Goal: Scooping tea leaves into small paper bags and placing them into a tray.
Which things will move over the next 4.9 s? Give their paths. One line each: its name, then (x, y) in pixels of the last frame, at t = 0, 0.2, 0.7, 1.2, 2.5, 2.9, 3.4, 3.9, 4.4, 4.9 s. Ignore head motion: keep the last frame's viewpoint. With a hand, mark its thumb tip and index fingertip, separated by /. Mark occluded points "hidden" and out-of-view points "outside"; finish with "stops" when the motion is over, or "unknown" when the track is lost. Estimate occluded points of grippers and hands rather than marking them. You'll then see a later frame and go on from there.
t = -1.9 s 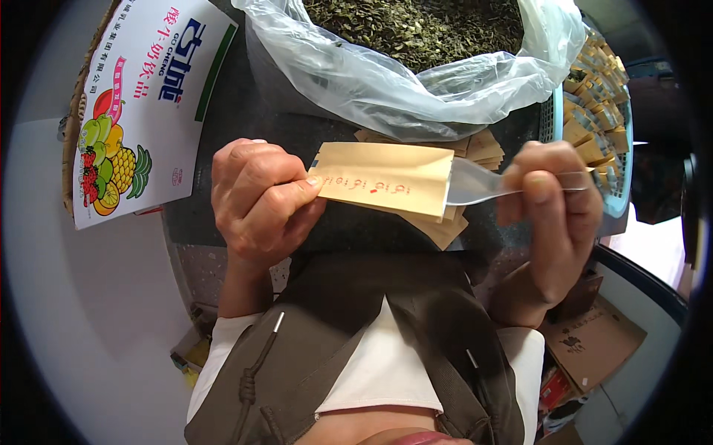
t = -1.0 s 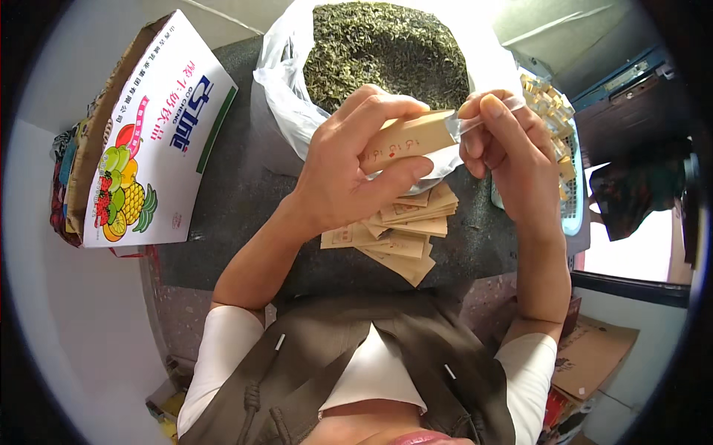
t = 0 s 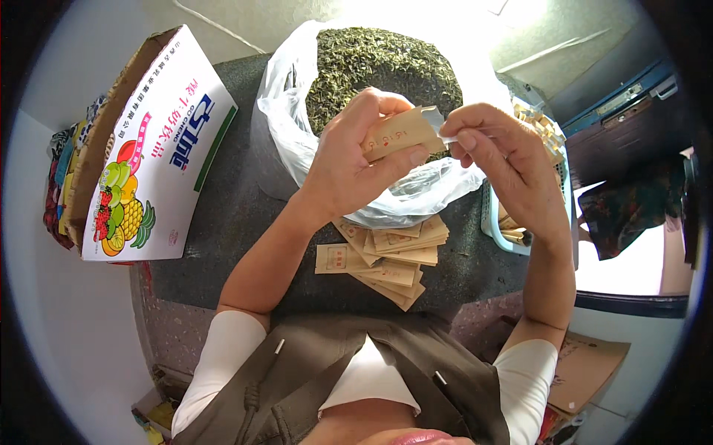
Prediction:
clear plastic spoon: (448, 138) (459, 118) (460, 118) hidden (436, 71) (438, 73) (440, 76) (433, 89) (452, 84) hidden
small brown paper bag: (401, 133) (398, 128) (376, 112) (361, 96) (379, 103) (368, 98) (369, 101) (401, 98) (397, 83) (393, 76)
left hand: (420, 155)/(409, 114) (418, 147)/(403, 106) (394, 134)/(372, 89) (381, 122)/(359, 71) (397, 125)/(377, 88) (389, 120)/(366, 78) (391, 124)/(367, 86) (422, 122)/(398, 85) (421, 106)/(398, 70) (389, 62)/(412, 80)
right hand: (464, 133)/(449, 137) (491, 100)/(470, 110) (470, 100)/(474, 108) (404, 90)/(402, 100) (472, 63)/(455, 63) (398, 91)/(392, 98) (466, 52)/(454, 68) (445, 74)/(432, 86) (480, 65)/(470, 66) (494, 61)/(475, 47)

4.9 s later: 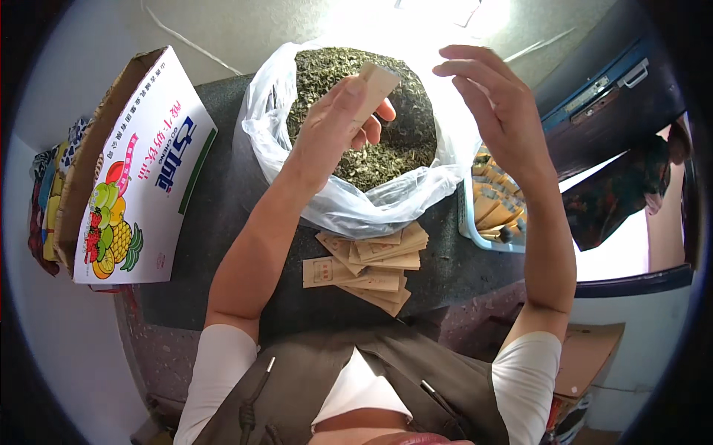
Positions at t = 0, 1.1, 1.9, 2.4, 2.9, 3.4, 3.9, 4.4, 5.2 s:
clear plastic spoon: hidden hidden (554, 262) (437, 282) (433, 267) (398, 248) (413, 181) (424, 119) (425, 86)
small brown paper bag: (369, 93) (553, 226) hidden hidden hidden hidden hidden hidden hidden
small brown paper bag: (331, 271) (331, 271) (331, 271) (333, 273) (320, 261) (351, 244) (381, 171) (384, 123) (368, 116)
left hand: (365, 81)/(386, 96) (375, 203)/(366, 143) (309, 255)/(305, 249) (314, 280)/(314, 272) (300, 268)/(296, 260) (340, 251)/(339, 239) (397, 193)/(388, 146) (396, 141)/(385, 105) (388, 137)/(368, 100)
right hand: (460, 74)/(443, 62) (566, 233)/(564, 227) (581, 245)/(570, 230) (490, 250)/(452, 250) (485, 253)/(459, 252) (407, 239)/(403, 232) (444, 140)/(428, 162) (433, 105)/(422, 114) (460, 67)/(444, 80)

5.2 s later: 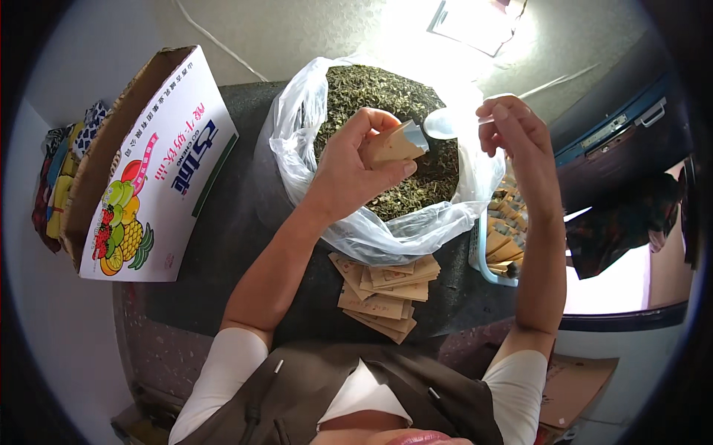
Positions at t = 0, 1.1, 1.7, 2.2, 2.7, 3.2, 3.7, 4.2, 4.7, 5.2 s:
clear plastic spoon: (455, 122) (456, 125) (420, 135) (423, 126) (425, 119) (435, 135) (442, 114) (497, 127) (564, 266) (604, 292)
small brown paper bag: (394, 146) (390, 145) (395, 143) (373, 125) (369, 125) (393, 147) (393, 141) (403, 146) (492, 227) (569, 263)
left hand: (413, 170)/(396, 130) (408, 166)/(390, 128) (413, 163)/(394, 128) (400, 149)/(372, 106) (393, 149)/(369, 106) (412, 169)/(391, 131) (418, 163)/(397, 130) (424, 160)/(409, 155) (510, 257)/(513, 237) (497, 291)/(519, 263)
right hand: (491, 108)/(474, 118) (486, 106)/(469, 116) (444, 146)/(434, 136) (405, 119)/(402, 122) (445, 105)/(432, 114) (453, 117)/(439, 129) (476, 122)/(463, 110) (530, 135)/(514, 119) (528, 258)/(533, 230) (586, 282)/(587, 276)

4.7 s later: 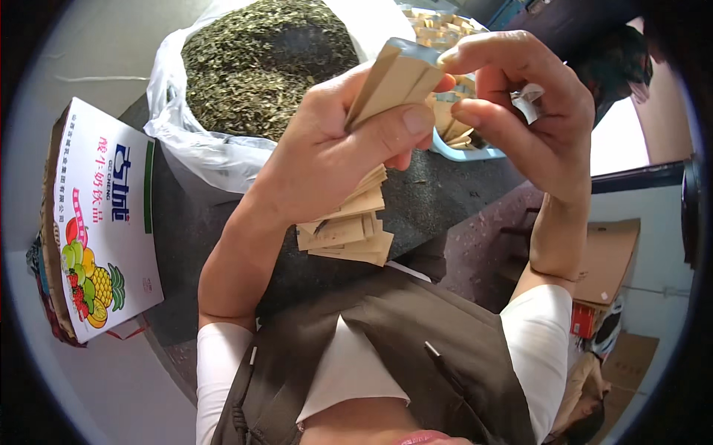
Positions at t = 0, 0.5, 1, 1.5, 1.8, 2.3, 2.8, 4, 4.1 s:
clear plastic spoon: (527, 100) (606, 142) (576, 159) (551, 173) (517, 191) (485, 188) (478, 188) (450, 178) (456, 169)
small brown paper bag: (393, 87) (550, 116) (502, 140) hidden hidden hidden hidden hidden hidden
left hand: (426, 111)/(437, 91) (446, 168)/(464, 121) (544, 372)/(560, 401) (452, 387)/(507, 400) (399, 411)/(464, 408) (311, 426)/outside (310, 397)/(364, 442) outside/(316, 416) outside/(332, 434)
right hand: (466, 107)/(448, 63) (578, 133)/(576, 124) (523, 144)/(520, 139) (534, 162)/(531, 143) (503, 171)/(497, 149) (467, 167)/(461, 148) (465, 168)/(457, 146) (420, 169)/(412, 146) (425, 168)/(416, 145)

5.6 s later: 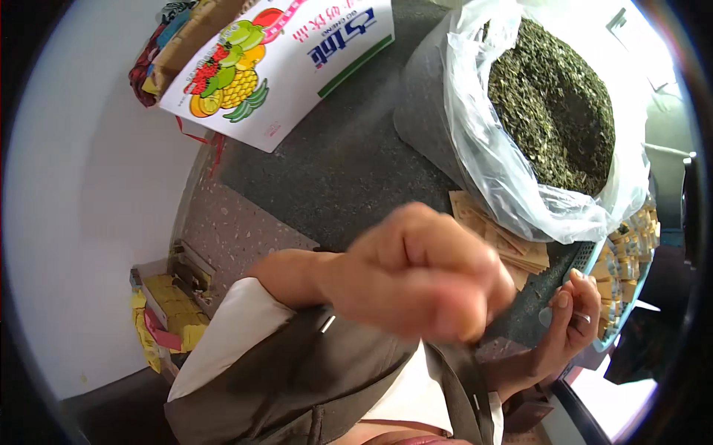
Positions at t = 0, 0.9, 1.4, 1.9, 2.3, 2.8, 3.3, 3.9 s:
clear plastic spoon: (557, 318) (557, 311) (557, 307) (486, 343) (515, 362) (572, 395) (529, 315) hidden
left hand: (461, 330)/(412, 330) outside/(432, 432) (444, 267)/(443, 199) (369, 102)/(410, 160) (423, 136)/(450, 179) (414, 153)/(419, 192) (437, 167)/(420, 198) (511, 421)/(530, 393)
right hand: (564, 291)/(571, 276) (561, 283)/(575, 262) (561, 282)/(571, 261) (568, 348)/(537, 352) outside/(440, 437) outside (580, 296)/(592, 303) (578, 307)/(574, 308)

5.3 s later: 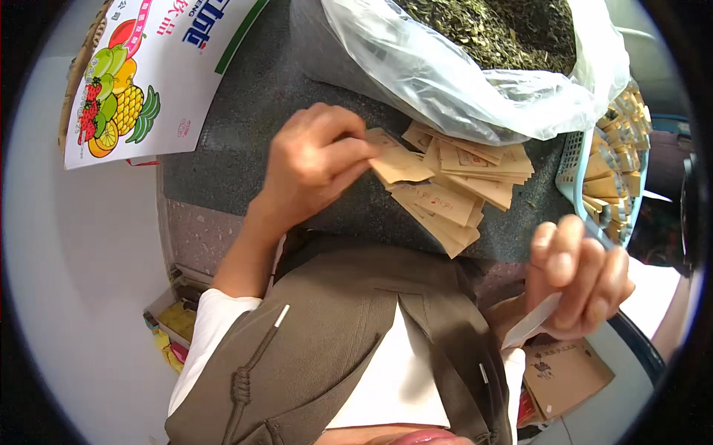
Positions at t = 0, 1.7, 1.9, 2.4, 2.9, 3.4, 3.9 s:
clear plastic spoon: (533, 320) (558, 16) outside outside outside outside hidden
small brown paper bag: (396, 159) (485, 10) outside outside outside stops
left hand: (366, 159)/(366, 149) (513, 42)/outside (493, 6)/outside (474, 3)/outside (486, 10)/outside (487, 4)/outside (477, 10)/outside
right hand: (619, 285)/(590, 321) outside/(556, 5) unknown

